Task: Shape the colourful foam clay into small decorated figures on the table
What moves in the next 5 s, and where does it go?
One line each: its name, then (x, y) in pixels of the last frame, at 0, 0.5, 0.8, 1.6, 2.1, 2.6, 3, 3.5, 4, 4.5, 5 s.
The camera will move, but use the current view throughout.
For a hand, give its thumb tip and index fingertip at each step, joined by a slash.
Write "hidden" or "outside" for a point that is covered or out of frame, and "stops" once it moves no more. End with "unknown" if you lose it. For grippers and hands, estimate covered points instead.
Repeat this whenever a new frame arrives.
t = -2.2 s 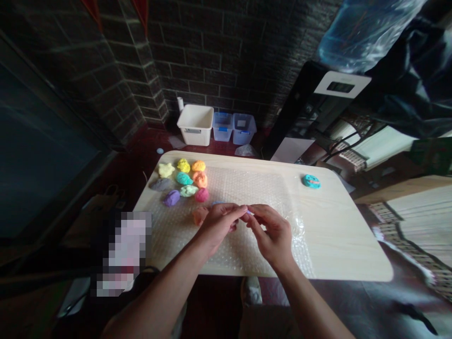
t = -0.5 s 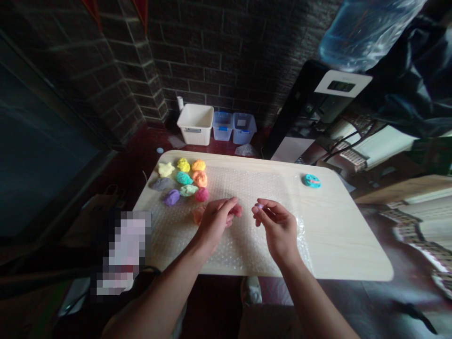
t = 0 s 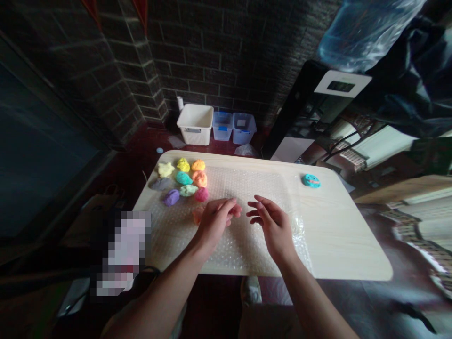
small purple clay piece: (258, 204) (257, 207) hidden hidden (256, 211) (252, 214) (254, 206) (251, 207) (251, 208) (250, 208) (256, 204)
small purple clay piece: hidden hidden (211, 204) (216, 207) (225, 214) (226, 213) (227, 212) stops
tiny light blue clay bit: hidden hidden (238, 213) (244, 210) (248, 208) (244, 206) (241, 205) (250, 205) (250, 205) (250, 205) (255, 203)
left hand: (237, 199)/(240, 210) (232, 198)/(234, 208) (219, 191)/(215, 200) (224, 195)/(222, 204) (245, 206)/(244, 215) (247, 209)/(247, 213) (244, 207)/(243, 204) (250, 208)/(249, 206) (251, 209)/(250, 206) (251, 210)/(250, 207) (240, 201)/(245, 202)
right hand: (258, 203)/(255, 199) (254, 205)/(256, 205) (250, 206)/(248, 211) (241, 214)/(236, 214) (249, 212)/(247, 209) (246, 216)/(241, 209) (254, 210)/(251, 196) (252, 211)/(251, 206) (251, 213)/(251, 207) (251, 213)/(250, 207) (258, 206)/(256, 204)

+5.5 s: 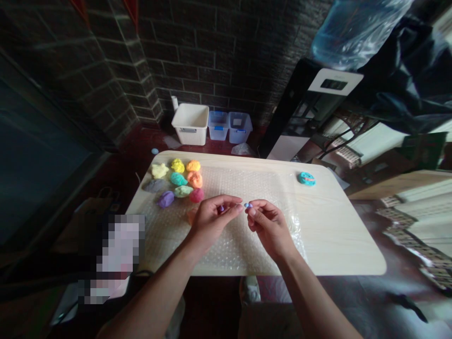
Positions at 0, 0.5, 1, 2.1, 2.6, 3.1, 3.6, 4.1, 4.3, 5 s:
small purple clay piece: (249, 206) (248, 209) (247, 209) (247, 210) (247, 209) (246, 208) (241, 211) (233, 205) (229, 203) (218, 196)
small purple clay piece: (221, 208) (221, 211) (221, 211) (220, 212) (221, 211) (221, 211) (219, 213) (227, 214) (230, 214) (241, 214)
left hand: (243, 206)/(242, 202) (244, 210)/(244, 206) (245, 210)/(244, 207) (245, 210)/(245, 206) (245, 209)/(244, 207) (245, 207)/(246, 211) (242, 209)/(242, 212) (235, 200)/(236, 209) (233, 199)/(234, 209) (223, 195)/(219, 195)
right hand: (250, 210)/(250, 206) (246, 214)/(249, 208) (245, 215)/(248, 209) (245, 214)/(247, 209) (245, 213)/(247, 208) (245, 213)/(247, 207) (239, 218)/(242, 212) (233, 219)/(242, 210) (229, 221)/(234, 216) (240, 219)/(239, 208)

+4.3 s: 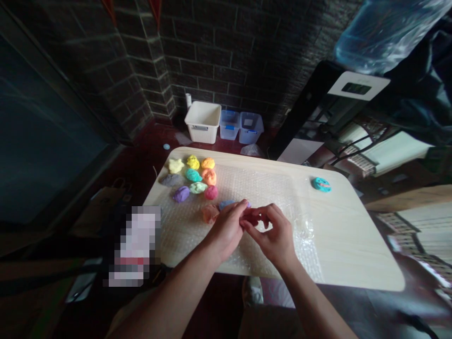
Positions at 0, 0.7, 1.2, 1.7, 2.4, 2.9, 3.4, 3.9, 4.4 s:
small purple clay piece: (248, 203) (237, 195) (249, 203) (251, 210) hidden hidden hidden hidden hidden
small purple clay piece: (248, 214) (259, 215) (267, 219) (276, 210) (269, 205) (265, 208) (262, 211) stops
left hand: (253, 199)/(252, 209) (242, 194)/(237, 194) (252, 205)/(250, 201) (250, 212)/(255, 206) (249, 220)/(253, 223) (258, 207)/(257, 203) (261, 211)/(262, 214) (261, 206)/(261, 213) (263, 210)/(261, 213)
right hand: (245, 221)/(251, 216) (258, 220)/(257, 209) (271, 219)/(267, 219) (280, 215)/(277, 205) (274, 205)/(270, 205) (269, 211)/(266, 211) (264, 212)/(262, 216) (261, 215)/(260, 211) (260, 217)/(260, 213)

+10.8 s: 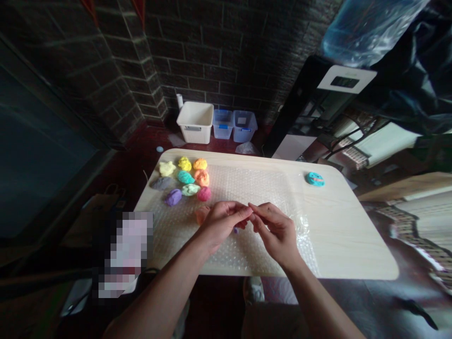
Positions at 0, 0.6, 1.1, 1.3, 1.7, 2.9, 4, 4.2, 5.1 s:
right hand: (253, 217)/(247, 206) (252, 216)/(249, 214) (251, 216)/(248, 211) (252, 217)/(246, 208) (250, 218)/(244, 209) (255, 215)/(254, 214) (254, 219)/(251, 206) (253, 219)/(252, 205) (251, 218)/(248, 214)

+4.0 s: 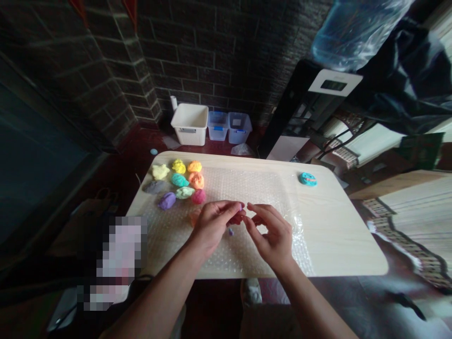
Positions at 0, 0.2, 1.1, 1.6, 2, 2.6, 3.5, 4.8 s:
small purple clay piece: (230, 233) (230, 233) (230, 233) (230, 233) (230, 233) (232, 231) (236, 228) (233, 212)
small purple clay piece: (242, 206) (245, 212) (245, 215) (247, 214) (239, 213) (253, 203) (259, 201) (252, 201)
tiny light blue clay bit: hidden hidden hidden hidden hidden hidden (236, 227) (234, 211)
left hand: (245, 205)/(245, 208) (249, 210)/(246, 216) (250, 215)/(251, 215) (249, 215)/(247, 216) (241, 214)/(241, 216) (231, 232)/(237, 227) (236, 230)/(237, 228) (236, 217)/(231, 211)
right hand: (248, 221)/(245, 207) (247, 220)/(245, 206) (244, 220)/(242, 216) (248, 220)/(246, 214) (239, 224)/(232, 210) (251, 203)/(252, 203) (262, 198)/(254, 201) (256, 202)/(252, 201)

